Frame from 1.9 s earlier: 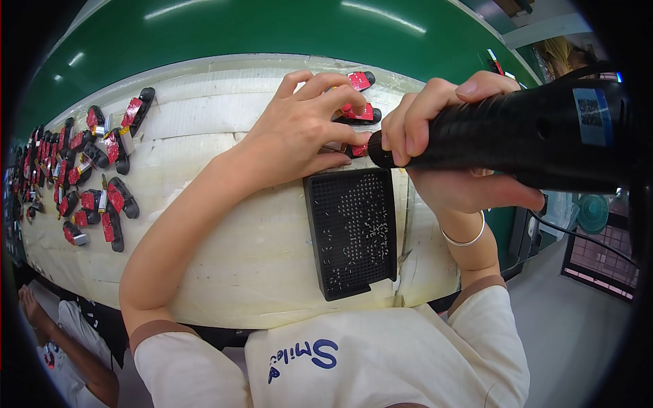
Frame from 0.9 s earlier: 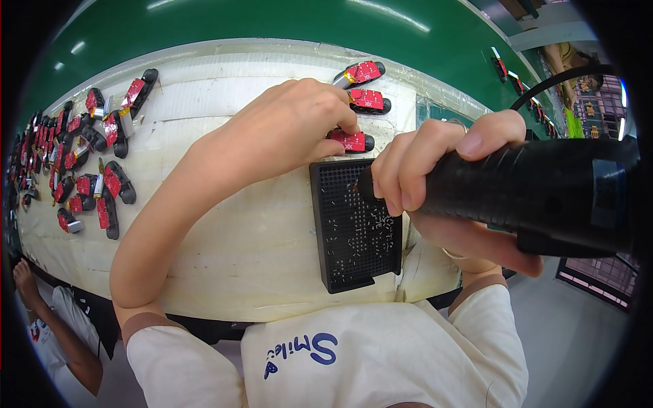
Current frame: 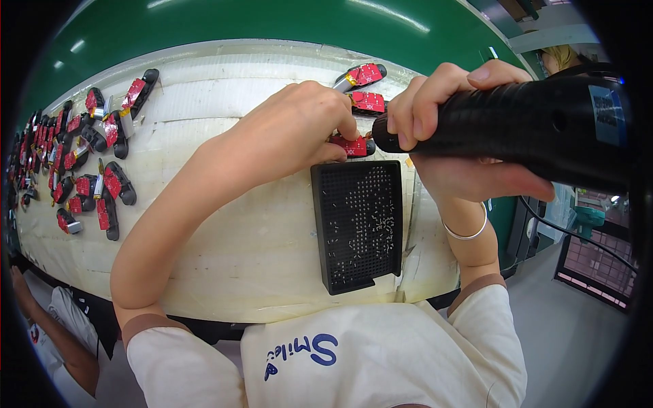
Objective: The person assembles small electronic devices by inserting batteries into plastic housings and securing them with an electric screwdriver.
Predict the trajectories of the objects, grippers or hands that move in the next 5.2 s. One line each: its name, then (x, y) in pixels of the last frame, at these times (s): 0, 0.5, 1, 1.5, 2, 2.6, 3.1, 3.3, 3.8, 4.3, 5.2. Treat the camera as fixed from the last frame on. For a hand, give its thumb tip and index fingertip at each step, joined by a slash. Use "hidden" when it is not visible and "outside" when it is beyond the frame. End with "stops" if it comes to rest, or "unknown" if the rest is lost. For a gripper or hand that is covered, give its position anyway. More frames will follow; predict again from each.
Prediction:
black electric screwdriver: (505, 128) (528, 170) (528, 162) (528, 156) (538, 139) (518, 132) (519, 171) (510, 170) (523, 181) (511, 125) (518, 130)
black housing with red circuit board and battery: (349, 146) (353, 143) (353, 143) (357, 145) (289, 156) (230, 134) stops
black housing with red circuit board and battery: (366, 102) (366, 102) (366, 102) (366, 102) (366, 120) (358, 142) (354, 144) stops
left hand: (332, 153)/(342, 135) (367, 159)/(361, 144) (366, 158)/(359, 143) (364, 159)/(363, 142) (342, 126)/(345, 111) (345, 147)/(351, 145) (337, 149)/(346, 133) (341, 152)/(353, 129) (340, 153)/(349, 135) stops
right hand: (544, 230)/(480, 76) (576, 295)/(585, 124) (579, 271)/(574, 111) (581, 266)/(564, 98) (581, 267)/(551, 80) (544, 245)/(487, 87) (564, 267)/(529, 123) (557, 273)/(504, 129) (555, 297)/(532, 132) (545, 234)/(478, 85) (559, 238)/(503, 85)

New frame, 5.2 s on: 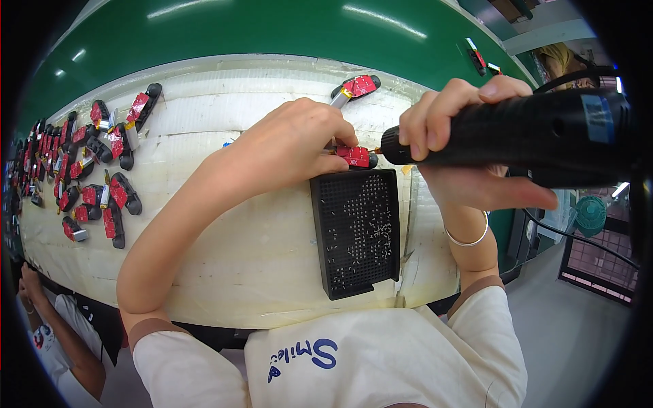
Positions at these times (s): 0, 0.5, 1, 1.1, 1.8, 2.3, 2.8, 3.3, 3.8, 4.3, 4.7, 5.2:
black electric screwdriver: (507, 133) (541, 153) (518, 63) (528, 81) (543, 123) (531, 117) (513, 109) (521, 171) (511, 170) (512, 152) (503, 141) (526, 165)
black housing with red circuit board and battery: (353, 156) (353, 154) (353, 154) (353, 154) (353, 154) (353, 154) (354, 154) (295, 145) (253, 144) stops
black housing with red circuit board and battery: (358, 87) (358, 87) (358, 87) (358, 87) (358, 87) (358, 87) (358, 87) (358, 87) (373, 146) (373, 149) (368, 150) (374, 152)
left hand: (341, 164)/(345, 146) (335, 209)/(346, 199) (356, 116)/(361, 97) (367, 124)/(373, 102) (373, 149)/(364, 142) (342, 160)/(344, 149) (339, 159)/(341, 150) (300, 142)/(320, 107) (346, 155)/(366, 142) (350, 156)/(361, 145) (349, 155)/(356, 145) (378, 183)/(384, 158)
right hand: (554, 237)/(490, 90) (586, 246)/(569, 107) (544, 112)/(475, 31) (563, 145)/(508, 44) (594, 222)/(560, 78) (567, 225)/(494, 70) (549, 187)/(429, 65) (563, 264)/(529, 131) (543, 263)/(476, 132) (549, 261)/(492, 108) (543, 243)/(473, 101) (581, 259)/(534, 114)

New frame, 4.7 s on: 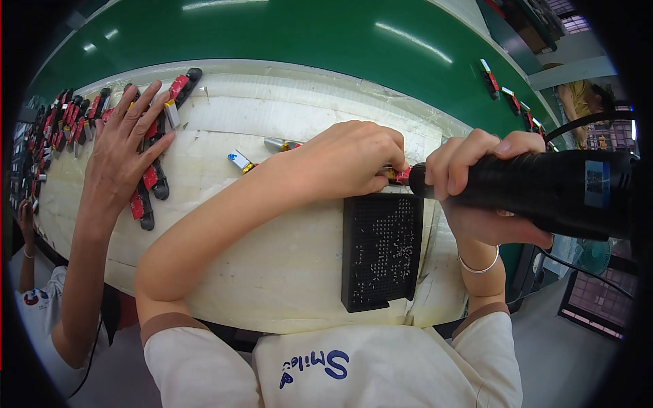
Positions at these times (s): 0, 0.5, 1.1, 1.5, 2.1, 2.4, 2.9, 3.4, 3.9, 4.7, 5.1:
black electric screwdriver: (525, 186) (541, 208) (535, 174) (539, 166) (538, 168) (543, 171) (549, 190) (545, 214) (537, 202) (547, 215) (556, 224)
black housing with red circuit board and battery: (401, 175) (407, 178) (413, 181) (406, 178) stops
left hand: (382, 178)/(390, 169) (407, 208)/(415, 185) (387, 201)/(380, 195) (379, 208)/(372, 204) (378, 216)/(374, 211) (372, 233)/(367, 228) (370, 255)/(370, 257) (356, 259)/(353, 251) (376, 179)/(391, 166) (390, 203)/(399, 185) (397, 206)/(396, 199)
right hand: (549, 275)/(506, 149) (579, 292)/(554, 164) (570, 227)/(528, 130) (569, 216)/(524, 124) (567, 211)/(523, 124) (568, 225)/(522, 132) (568, 244)/(528, 150) (574, 298)/(561, 175) (548, 291)/(518, 170) (553, 300)/(531, 178) (553, 307)/(538, 186)

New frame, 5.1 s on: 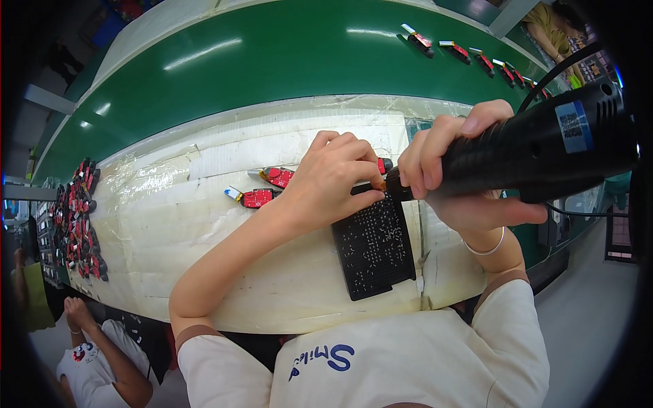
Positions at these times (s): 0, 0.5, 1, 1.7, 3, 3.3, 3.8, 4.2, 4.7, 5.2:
black electric screwdriver: (510, 153) (510, 145) (490, 102) (475, 89) (480, 112) (475, 118) (472, 129) (501, 121) (508, 127) (508, 124)
black housing with red circuit board and battery: (377, 166) (377, 166) (371, 167) (372, 161) hidden hidden hidden (392, 158) (381, 163) (378, 161)
left hand: (374, 196)/(370, 190) (374, 192)/(366, 188) (360, 174)/(362, 169) (363, 169)/(364, 163) (403, 163)/(393, 156) (401, 163)/(390, 160) (397, 164)/(388, 157) (393, 173)/(388, 165) (377, 176)/(378, 168) (371, 168)/(370, 159)
right hand: (549, 247)/(470, 124) (550, 245)/(464, 121) (512, 172)/(421, 86) (504, 153)/(420, 80) (530, 138)/(456, 63) (543, 151)/(461, 71) (539, 157)/(465, 76) (547, 167)/(477, 79) (550, 180)/(483, 94) (548, 175)/(480, 93)

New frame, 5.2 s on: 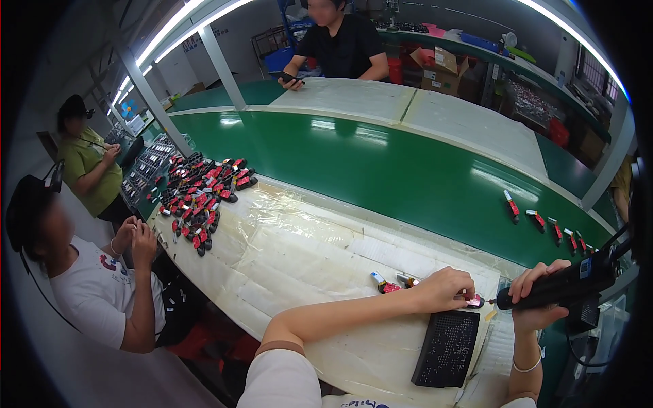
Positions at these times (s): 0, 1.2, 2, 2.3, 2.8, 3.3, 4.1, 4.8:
black electric screwdriver: (556, 288) (562, 281) (601, 281) (576, 272) (551, 267) (546, 266) (538, 300) (536, 302)
black housing with red circuit board and battery: (472, 300) (361, 242) stops
black housing with red circuit board and battery: (512, 208) (512, 208) (506, 215) (481, 292) (473, 296) (473, 294) (474, 299) (472, 301)
left hand: (465, 303)/(467, 297) (434, 273)/(438, 259) (498, 218)/(506, 211) (468, 298)/(477, 285) (465, 306)/(469, 293) (467, 303)/(472, 291) (456, 306)/(470, 294) (456, 310)/(465, 301)
right hand: (568, 317)/(549, 268) (587, 312)/(564, 251) (605, 330)/(596, 254) (589, 314)/(563, 248) (550, 300)/(524, 250) (553, 297)/(519, 247) (554, 350)/(524, 284) unknown

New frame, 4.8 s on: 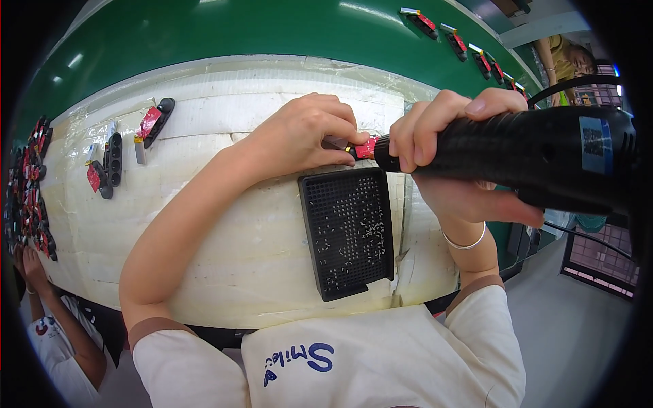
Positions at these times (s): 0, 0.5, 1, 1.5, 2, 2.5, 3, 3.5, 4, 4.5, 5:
black electric screwdriver: (510, 164) (508, 168) (502, 161) (543, 134) (502, 101) (495, 95) (487, 95) (488, 86) (493, 78) (481, 89) (482, 96)
black housing with red circuit board and battery: (365, 148) (361, 139) (359, 147) (363, 131) (368, 151) (360, 149) (359, 148) (366, 141) (372, 134) (369, 142) (359, 147)
left hand: (344, 161)/(353, 145) (345, 155)/(354, 136) (345, 160)/(356, 138) (343, 140)/(350, 124) (345, 147)/(348, 128) (348, 143)/(351, 124) (357, 141)/(358, 122) (369, 135)/(371, 114) (377, 128)/(377, 107) (366, 134)/(367, 116) (357, 139)/(357, 119)

